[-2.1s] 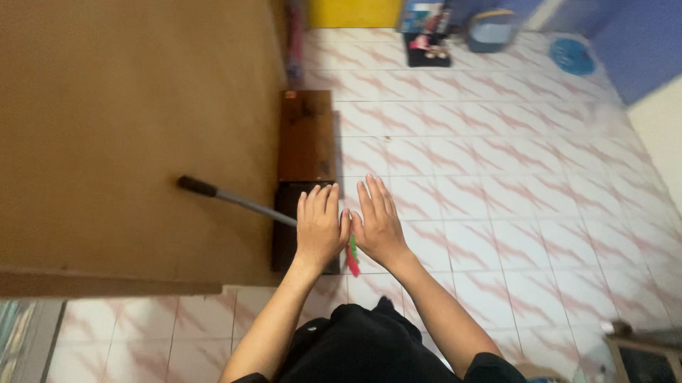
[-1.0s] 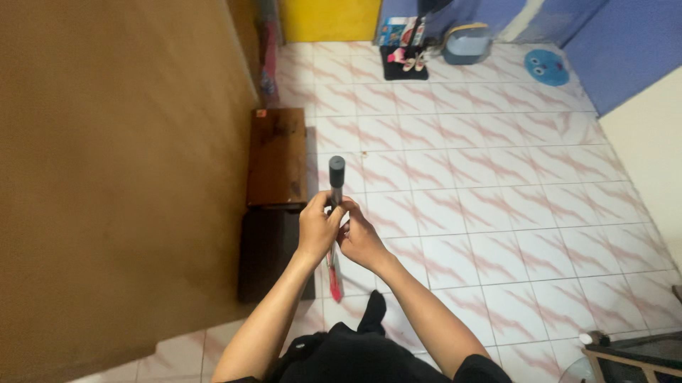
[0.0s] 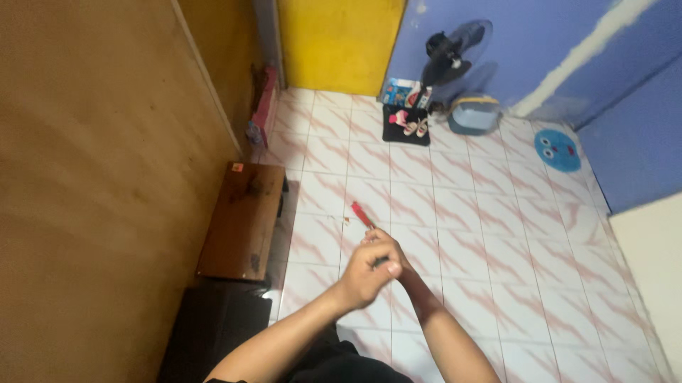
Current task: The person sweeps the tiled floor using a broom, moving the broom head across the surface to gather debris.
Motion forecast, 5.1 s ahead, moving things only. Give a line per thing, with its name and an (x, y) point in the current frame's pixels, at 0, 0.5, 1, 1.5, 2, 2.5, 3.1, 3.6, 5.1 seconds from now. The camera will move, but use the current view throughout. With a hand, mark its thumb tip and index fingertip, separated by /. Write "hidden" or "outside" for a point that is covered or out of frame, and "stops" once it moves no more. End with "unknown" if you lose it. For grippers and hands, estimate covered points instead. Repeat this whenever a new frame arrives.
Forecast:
red and green broom with grey handle: (372, 227) (397, 82) outside outside outside outside outside outside (317, 2)
left hand: (398, 264)/(393, 270) (409, 79)/(403, 96) (417, 2)/(409, 10) outside outside outside outside outside outside
right hand: (369, 244)/(366, 240) (374, 129)/(383, 131) (370, 52)/(375, 49) (362, 26)/(366, 25) (357, 9)/(363, 7) outside outside outside (317, 50)/(315, 49)

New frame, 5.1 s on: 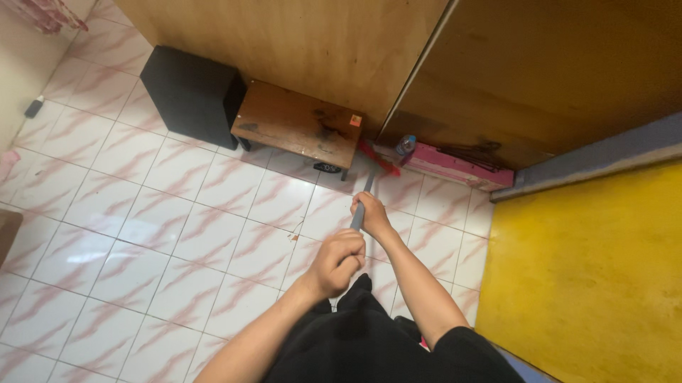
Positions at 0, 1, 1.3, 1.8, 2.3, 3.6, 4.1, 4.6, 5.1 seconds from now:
red and green broom with grey handle: (365, 191) (363, 214) (373, 202) (372, 176) (366, 197) (357, 186) (366, 187) (373, 198) (393, 247)
small plastic water bottle: (405, 147) (405, 147) (405, 147) (398, 149) (380, 174) (394, 145) (407, 148) stops
small yellow wrapper: (376, 149) (376, 149) (376, 149) hidden hidden (379, 181) (374, 223) stops
left hand: (358, 260)/(351, 260) (350, 270)/(343, 272) (350, 264)/(343, 264) (333, 197)/(332, 205) (312, 220)/(312, 232) (302, 251)/(296, 250) (307, 220)/(302, 220) (335, 259)/(332, 259) (375, 327)/(365, 323)
right hand: (355, 205)/(356, 203) (354, 238)/(356, 234) (359, 221)/(363, 219) (353, 188)/(356, 183) (344, 213)/(348, 211) (338, 204)/(344, 202) (347, 198)/(349, 193) (358, 215)/(363, 212) (375, 267)/(378, 264)

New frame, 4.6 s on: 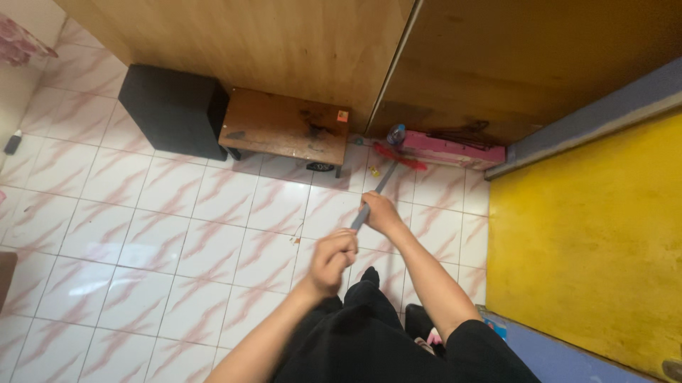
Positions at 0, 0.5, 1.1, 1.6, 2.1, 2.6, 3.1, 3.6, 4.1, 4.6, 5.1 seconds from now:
red and green broom with grey handle: (376, 191) (402, 238) (446, 249) (482, 222) (422, 240) (404, 237) (378, 273) (338, 272) (240, 286) (232, 254) (187, 264)
left hand: (348, 257)/(345, 257) (398, 319)/(387, 317) (463, 324)/(457, 327) (484, 272)/(478, 274) (443, 302)/(435, 308) (420, 319)/(412, 318) outside (337, 352)/(331, 356) outside (210, 342)/(207, 343) (147, 368)/(142, 370)
right hand: (361, 209)/(365, 206) (384, 259)/(387, 256) (421, 264)/(422, 265) (463, 219)/(460, 223) (399, 251)/(401, 251) (387, 246)/(387, 243) (363, 282)/(364, 276) (339, 281)/(340, 272) (253, 293)/(253, 285) (247, 264)/(246, 254) (211, 275)/(213, 270)

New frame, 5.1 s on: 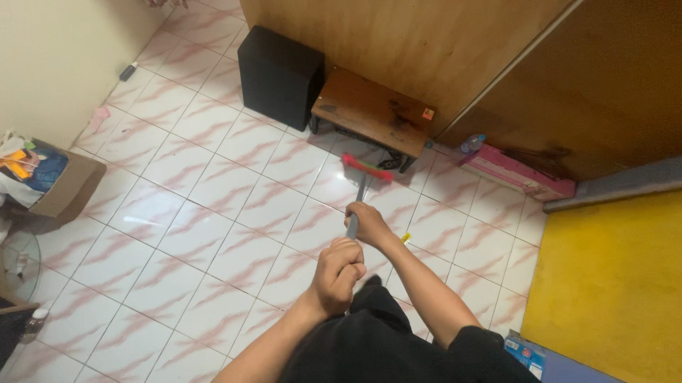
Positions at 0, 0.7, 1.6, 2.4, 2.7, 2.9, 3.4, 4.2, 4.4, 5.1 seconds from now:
red and green broom with grey handle: (359, 199) (325, 178) (283, 172) (284, 180) (259, 206) (268, 193) (265, 212) (278, 197) (271, 204) (318, 222)
left hand: (362, 270)/(353, 272) (316, 248)/(309, 251) (250, 218)/(247, 220) (254, 226)/(245, 226) (201, 271)/(195, 272) (208, 266)/(205, 266) (216, 273)/(206, 272) (238, 267)/(236, 265) (235, 275)/(232, 274) (275, 308)/(269, 305)
right hand: (348, 220)/(349, 217) (319, 202)/(322, 196) (285, 193)/(288, 188) (290, 197)/(291, 192) (266, 230)/(269, 226) (274, 216)/(276, 212) (277, 235)/(277, 231) (287, 215)/(287, 211) (283, 221)/(281, 214) (320, 239)/(321, 236)

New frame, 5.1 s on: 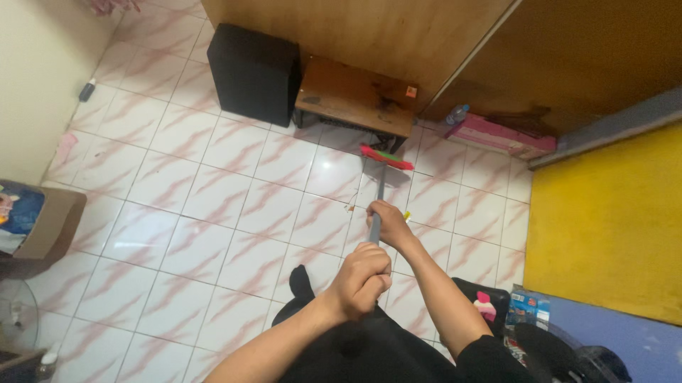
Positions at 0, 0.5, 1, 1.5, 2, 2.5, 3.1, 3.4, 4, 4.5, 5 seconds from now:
red and green broom with grey handle: (379, 198) (421, 191) (425, 197) (451, 218) (518, 164) (515, 160) (427, 168) (407, 161) (398, 164) (381, 194) (391, 216)
left hand: (384, 281)/(374, 281) (425, 241)/(418, 241) (448, 259)/(440, 260) (506, 296)/(485, 287) (569, 221)/(563, 221) (582, 186)/(575, 194) (477, 220)/(472, 223) (437, 215)/(435, 218) (433, 218)/(427, 219) (409, 275)/(398, 272) (424, 289)/(408, 287)
right hand: (370, 218)/(370, 215) (400, 208)/(403, 205) (403, 215)/(405, 213) (427, 234)/(430, 230) (494, 179)/(494, 174) (493, 180)/(496, 174) (409, 190)/(409, 188) (394, 183)/(396, 180) (387, 181)/(387, 181) (368, 220)/(372, 218) (376, 235)/(377, 232)

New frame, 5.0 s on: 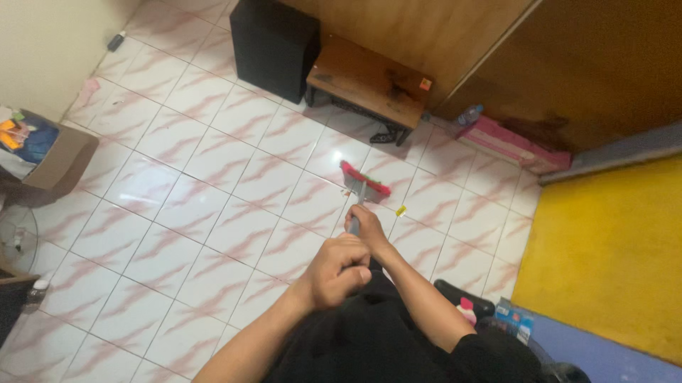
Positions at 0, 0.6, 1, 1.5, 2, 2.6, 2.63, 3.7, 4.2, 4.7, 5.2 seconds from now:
red and green broom with grey handle: (359, 203) (461, 236) (405, 220) (382, 217) (307, 226) (291, 226) (304, 229) (402, 181) (356, 159) (292, 147) (302, 134)
small yellow wrapper: (401, 211) (401, 211) (390, 211) (367, 210) (311, 210) (269, 181) stops
left hand: (364, 277)/(352, 274) (441, 257)/(433, 265) (416, 255)/(403, 263) (352, 215)/(366, 225) (250, 247)/(253, 265) (181, 252)/(196, 270) (200, 248)/(211, 265) (364, 186)/(362, 198) (318, 189)/(314, 197) (283, 166)/(282, 178) (280, 159)/(284, 171)
right hand: (349, 223)/(351, 220) (427, 243)/(433, 243) (366, 240)/(376, 228) (367, 213)/(375, 213) (291, 232)/(297, 233) (281, 233)/(287, 235) (290, 233)/(296, 236) (379, 194)/(384, 195) (330, 186)/(339, 189) (286, 174)/(291, 173) (293, 167)/(298, 162)

